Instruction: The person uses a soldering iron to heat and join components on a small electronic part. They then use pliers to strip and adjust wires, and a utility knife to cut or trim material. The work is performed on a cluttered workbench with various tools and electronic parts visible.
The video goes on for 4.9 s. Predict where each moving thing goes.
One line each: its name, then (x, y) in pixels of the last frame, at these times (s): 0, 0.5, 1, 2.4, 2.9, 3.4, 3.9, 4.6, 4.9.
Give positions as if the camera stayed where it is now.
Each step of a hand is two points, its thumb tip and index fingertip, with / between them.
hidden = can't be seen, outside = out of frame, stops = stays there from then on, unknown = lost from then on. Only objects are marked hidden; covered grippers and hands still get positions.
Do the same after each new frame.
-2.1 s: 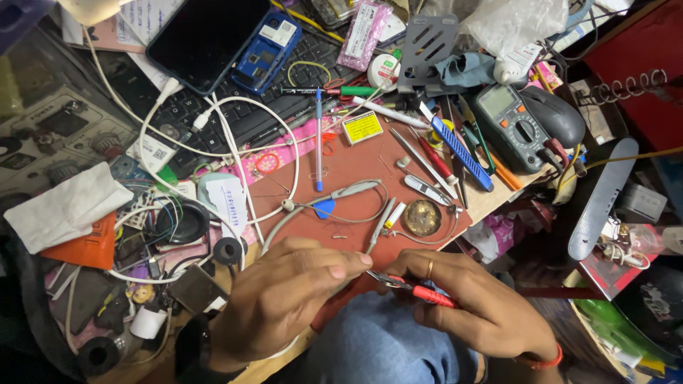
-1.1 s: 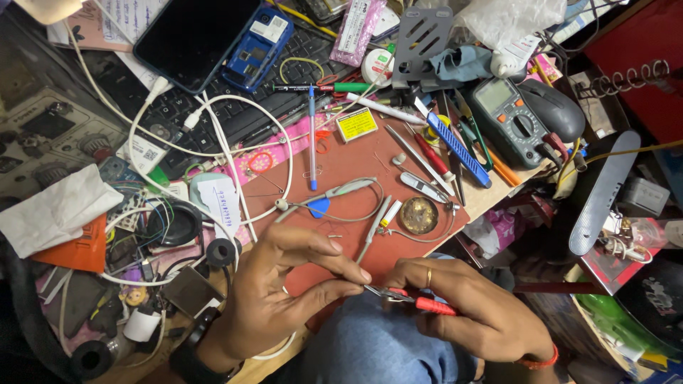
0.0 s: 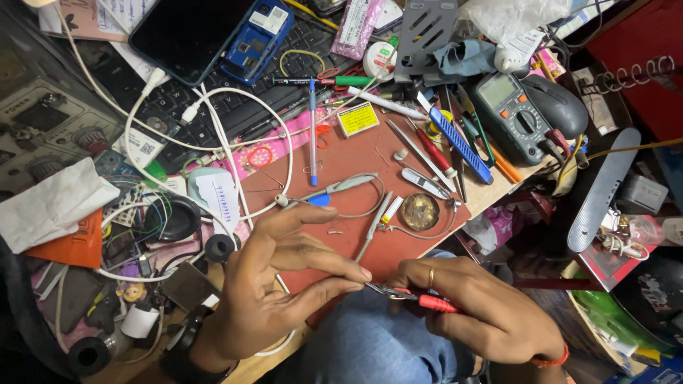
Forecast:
red-handled cutting pliers: (417, 300) (418, 300) (416, 297) (389, 254) (387, 253) (393, 259) (391, 256) (397, 250) (399, 241)
tiny wired component: (366, 284) (367, 284) (367, 275) (351, 242) (349, 241) (354, 248) (354, 246) (360, 247) (358, 243)
left hand: (352, 283)/(317, 222) (352, 285)/(321, 214) (351, 279)/(327, 239) (333, 248)/(305, 223) (333, 247)/(298, 221) (339, 251)/(305, 228) (338, 250)/(302, 226) (344, 250)/(315, 223) (342, 249)/(318, 222)
right hand: (438, 333)/(397, 288) (446, 335)/(394, 304) (434, 326)/(400, 274) (416, 266)/(406, 222) (409, 272)/(400, 227) (409, 268)/(399, 237) (410, 271)/(406, 232) (436, 251)/(410, 219) (433, 259)/(414, 212)

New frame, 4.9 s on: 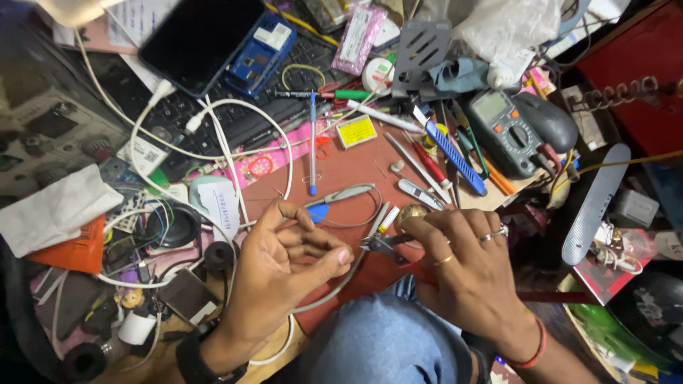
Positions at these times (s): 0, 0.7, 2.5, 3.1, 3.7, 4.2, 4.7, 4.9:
red-handled cutting pliers: (395, 250) hidden hidden hidden (448, 283) (383, 274) stops
tiny wired component: (355, 251) hidden hidden hidden hidden (345, 263) (341, 256) (342, 255)
left hand: (339, 256)/(316, 230) (347, 279)/(330, 255) (346, 280)/(323, 249) (349, 281)/(329, 250) (339, 266)/(318, 236) (330, 263)/(308, 237) (325, 258)/(306, 232) (325, 257)/(307, 233)
right hand: (428, 268)/(409, 221) outside unknown

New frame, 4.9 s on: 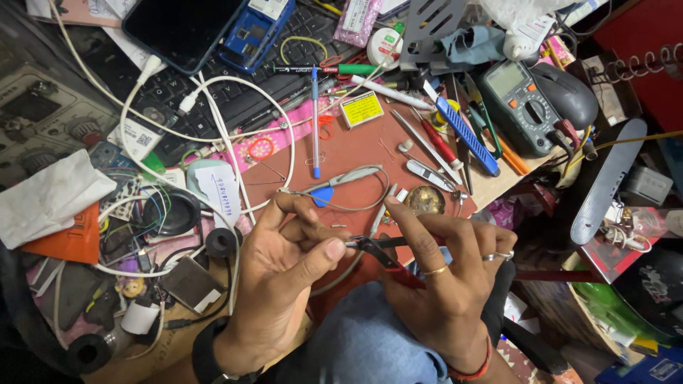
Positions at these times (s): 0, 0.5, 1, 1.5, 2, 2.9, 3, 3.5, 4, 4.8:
red-handled cutting pliers: (391, 258) (388, 256) (389, 255) (390, 254) (390, 253) (391, 250) (391, 250) (388, 254) (425, 264) (422, 213)
tiny wired component: (351, 243) (350, 241) (351, 239) (352, 237) (351, 238) (351, 234) (351, 234) (351, 236) (355, 242) (255, 185)
left hand: (333, 246)/(313, 220) (336, 247)/(315, 224) (334, 247)/(313, 217) (335, 243)/(313, 220) (333, 240)/(313, 220) (337, 238)/(315, 223) (337, 238)/(315, 222) (338, 239)/(303, 225) (338, 247)/(300, 233) (244, 194)/(207, 198)
right hand: (381, 264)/(394, 208) (381, 266)/(393, 206) (388, 267)/(393, 206) (391, 266)/(394, 205) (392, 265)/(394, 204) (394, 260)/(396, 198) (395, 260)/(396, 199) (388, 261)/(392, 213) (418, 261)/(419, 213) (413, 209)/(401, 189)

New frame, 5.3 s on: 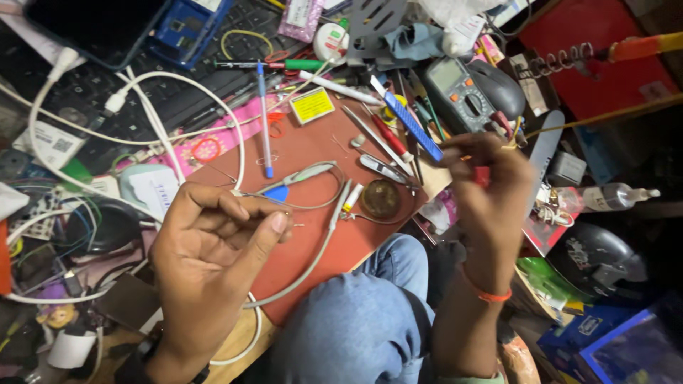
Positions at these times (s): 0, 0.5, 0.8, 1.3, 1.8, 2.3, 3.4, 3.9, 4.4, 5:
red-handled cutting pliers: (477, 171) (385, 150) (397, 178) (428, 166) (469, 179) (449, 251) (447, 257) (450, 261) (432, 242) (401, 231)
grey neckband earphones: (335, 217) (335, 217) (331, 219) (338, 193) (344, 228) (374, 199) (366, 200) (366, 198) (362, 194) (348, 200)
tiny wired component: (288, 213) (305, 219) (310, 222) (339, 210) hidden hidden hidden hidden hidden hidden
left hand: (269, 226)/(240, 216) (291, 229)/(269, 220) (296, 230)/(273, 221) (322, 219)/(313, 213) (395, 139)/(383, 120) (386, 216)/(350, 194) (393, 234)/(349, 210) (395, 238)/(344, 218) (376, 226)/(338, 206) (340, 237)/(296, 216)
right hand: (452, 156)/(447, 144) (385, 160)/(392, 139) (376, 168)/(384, 160) (398, 154)/(402, 157) (438, 161)/(439, 161) (411, 226)/(416, 216) (406, 232)/(419, 225) (412, 234)/(424, 226) (397, 222)/(406, 215) (364, 221)/(368, 214)

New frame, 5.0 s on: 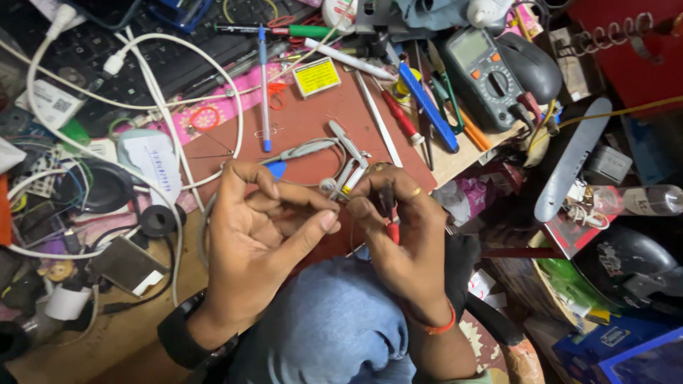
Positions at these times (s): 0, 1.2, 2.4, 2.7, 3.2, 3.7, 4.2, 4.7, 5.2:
red-handled cutting pliers: (392, 217) (351, 226) (347, 229) (354, 238) (357, 236) (353, 226) (348, 226) stops
grey neckband earphones: (341, 179) (325, 184) (326, 186) (327, 183) (319, 184) stops
left hand: (323, 217)/(276, 191) (294, 230)/(236, 211) (293, 226)/(236, 208) (299, 232)/(241, 213) (302, 243)/(243, 221) (304, 240)/(245, 213) (298, 229)/(239, 204) (296, 226)/(240, 199) (294, 225)/(246, 199)
right hand: (353, 202)/(357, 195) (350, 219)/(339, 176) (356, 238)/(337, 185) (356, 238)/(334, 193) (351, 230)/(336, 195) (344, 226)/(343, 184) (342, 225)/(339, 181) (350, 223)/(338, 178) (355, 225)/(342, 178)

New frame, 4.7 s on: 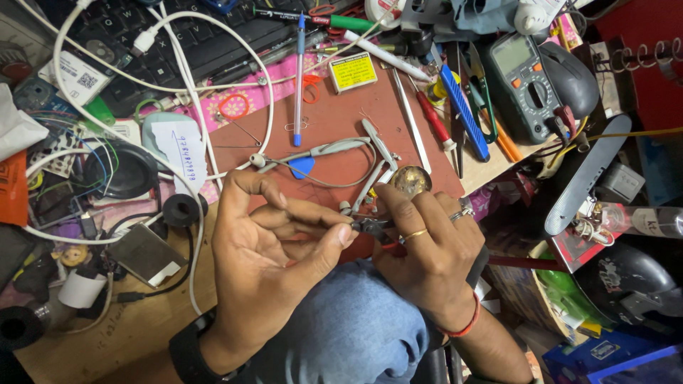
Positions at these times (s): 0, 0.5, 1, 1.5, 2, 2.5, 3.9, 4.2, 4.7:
red-handled cutting pliers: (383, 229) (383, 228) (381, 228) (386, 232) (391, 216) (383, 224) stops
left hand: (338, 230)/(282, 198) (335, 229)/(287, 198) (337, 223)/(281, 196) (340, 225)/(289, 196) (337, 219)/(299, 191) (329, 213)/(331, 188) (333, 214)/(343, 196) (338, 216)/(346, 198) (339, 217)/(347, 201)
right hand: (384, 228)/(381, 182) (388, 230)/(384, 183) (380, 233)/(373, 189) (388, 239)/(367, 199) (405, 227)/(394, 169) (391, 223)/(391, 167) (388, 227)/(395, 164) (381, 233)/(395, 166) (397, 215)/(394, 163)

